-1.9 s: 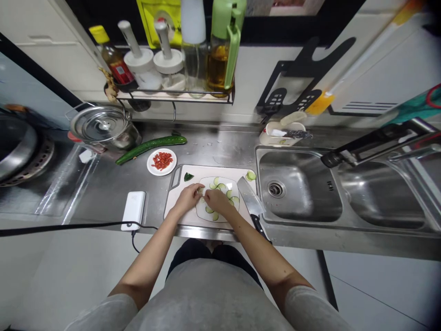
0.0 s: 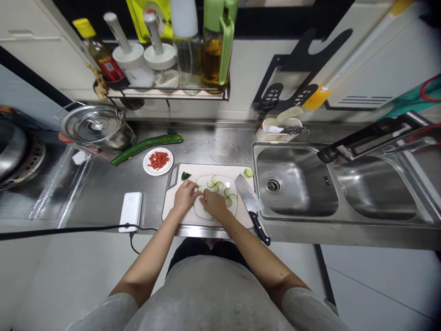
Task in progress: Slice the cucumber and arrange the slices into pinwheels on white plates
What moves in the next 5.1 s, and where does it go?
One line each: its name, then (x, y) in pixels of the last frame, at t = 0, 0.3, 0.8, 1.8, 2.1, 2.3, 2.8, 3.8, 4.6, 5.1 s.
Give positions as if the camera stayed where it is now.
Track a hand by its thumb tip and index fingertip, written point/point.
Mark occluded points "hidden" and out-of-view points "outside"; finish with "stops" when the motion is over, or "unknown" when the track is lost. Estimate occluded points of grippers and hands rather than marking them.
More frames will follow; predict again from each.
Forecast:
half-moon cucumber slice: hidden hidden hidden (189, 198) (196, 211) (206, 227) (205, 222) (199, 197) stops
left hand: (200, 192)/(199, 187) (200, 191)/(199, 187) (198, 190)/(197, 186) (186, 199)/(184, 198) (195, 210)/(191, 208) (208, 226)/(203, 222) (203, 217)/(207, 218) (201, 200)/(197, 195) (196, 195)/(194, 192) (199, 194)/(200, 192)
right hand: (202, 197)/(205, 196) (203, 197)/(205, 196) (205, 194)/(207, 195) (232, 212)/(230, 212) (217, 219)/(216, 213) (208, 223)/(207, 221) (208, 224)/(205, 223) (206, 195)/(206, 196) (203, 189)/(204, 192) (212, 183)/(209, 185)

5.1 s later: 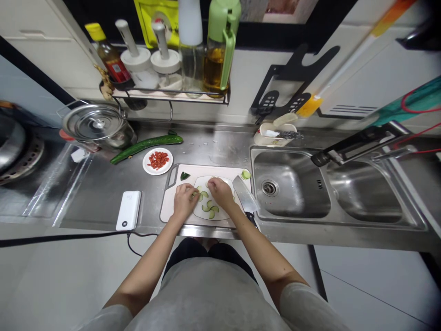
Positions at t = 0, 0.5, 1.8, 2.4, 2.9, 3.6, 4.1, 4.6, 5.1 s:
small red chili piece: hidden hidden hidden hidden hidden hidden (153, 160) (208, 178) (206, 178)
left hand: (198, 194)/(198, 191) (200, 192)/(200, 189) (170, 193)/(165, 188) (156, 196)/(151, 192) (145, 176)/(141, 172) (160, 160)/(162, 159) (158, 157)/(160, 158) (205, 177)/(206, 177) (206, 178)/(205, 176)
right hand: (210, 183)/(208, 185) (230, 194)/(226, 193) (291, 195)/(292, 189) (307, 209)/(310, 213) (303, 208)/(306, 211) (299, 208)/(302, 210) (292, 200)/(294, 201) (213, 179)/(211, 178) (219, 174)/(217, 177)

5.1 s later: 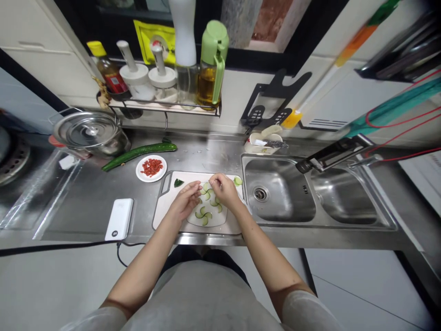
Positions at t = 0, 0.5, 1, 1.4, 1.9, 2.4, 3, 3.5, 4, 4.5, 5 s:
small red chili piece: (200, 185) (181, 191) (177, 192) (177, 192) (190, 192) (190, 195) (192, 198) hidden hidden hidden hidden
left hand: (200, 185)/(199, 182) (183, 192)/(181, 190) (179, 192)/(177, 190) (178, 192)/(176, 191) (191, 195)/(190, 191) (191, 199)/(190, 194) (192, 200)/(193, 196) (199, 197)/(207, 192) (200, 197)/(207, 191) (200, 196)/(205, 192) (200, 196)/(204, 193)
right hand: (211, 181)/(210, 183) (209, 188)/(209, 191) stops

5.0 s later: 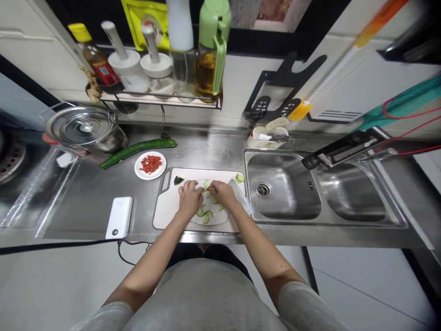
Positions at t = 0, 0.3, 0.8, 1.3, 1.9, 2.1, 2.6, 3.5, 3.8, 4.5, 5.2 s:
small red chili piece: hidden hidden hidden hidden (164, 166) (189, 179) (212, 190) (214, 198) (215, 199) (217, 200) (181, 191)
left hand: (200, 194)/(204, 191) (175, 178)/(175, 173) (142, 165)/(144, 162) (147, 165)/(147, 164) (164, 163)/(165, 164) (188, 178)/(188, 178) (212, 193)/(210, 193) (211, 201)/(212, 198) (212, 202)/(213, 199) (214, 201)/(215, 200) (181, 191)/(181, 189)
right hand: (211, 187)/(211, 188) (220, 185)/(220, 186) (240, 190)/(239, 190) (240, 192)/(240, 192) (230, 189)/(229, 190) (213, 186)/(212, 187) (215, 192)/(214, 194) (222, 201)/(221, 201) (222, 201)/(222, 202) (223, 205)/(222, 203) (225, 206)/(224, 204)

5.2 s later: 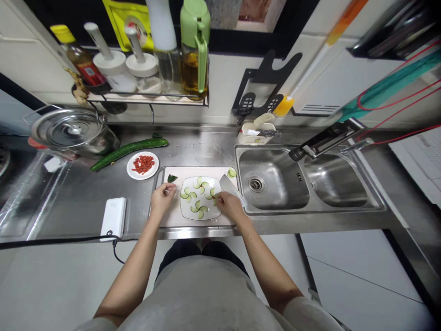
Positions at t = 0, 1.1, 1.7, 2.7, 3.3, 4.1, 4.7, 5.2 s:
small red chili piece: (175, 188) (212, 195) stops
small red chili piece: hidden hidden hidden hidden hidden (157, 164) (201, 220) (191, 208)
left hand: (175, 188)/(175, 186) (210, 195)/(211, 195) (211, 194)/(211, 194) (137, 172)/(138, 170) (146, 161)/(148, 159) (159, 159)/(161, 163) (199, 220)/(198, 220) (191, 209)/(191, 206)
right hand: (218, 200)/(217, 199) (217, 197)/(216, 197) (217, 196)/(216, 197) (256, 191)/(255, 190) (255, 193)/(254, 192) (242, 191)/(241, 190) (201, 222)/(203, 223) (204, 211)/(205, 213)

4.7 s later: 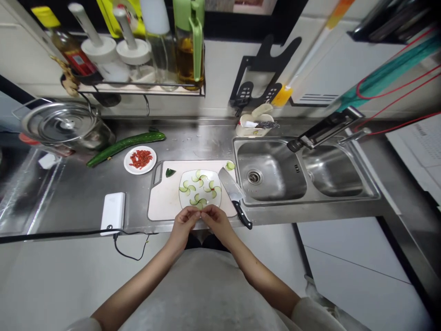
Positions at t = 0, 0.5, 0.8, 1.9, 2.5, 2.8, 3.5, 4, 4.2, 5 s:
small red chili piece: (201, 211) (190, 200) (195, 199) (197, 201) stops
left hand: (199, 212)/(198, 212) (190, 202)/(190, 199) (194, 200)/(194, 199) (195, 199)/(194, 199) (194, 200)/(194, 199) (185, 198)/(185, 197) (140, 174)/(138, 170) (136, 159)/(136, 157) (136, 156)/(137, 154) (133, 153)/(134, 153)
right hand: (201, 213)/(203, 214) (203, 203)/(204, 205) (199, 201)/(201, 203) (202, 199)/(202, 201) (200, 200)/(202, 201) (211, 193)/(211, 196) (240, 186)/(239, 186) stops

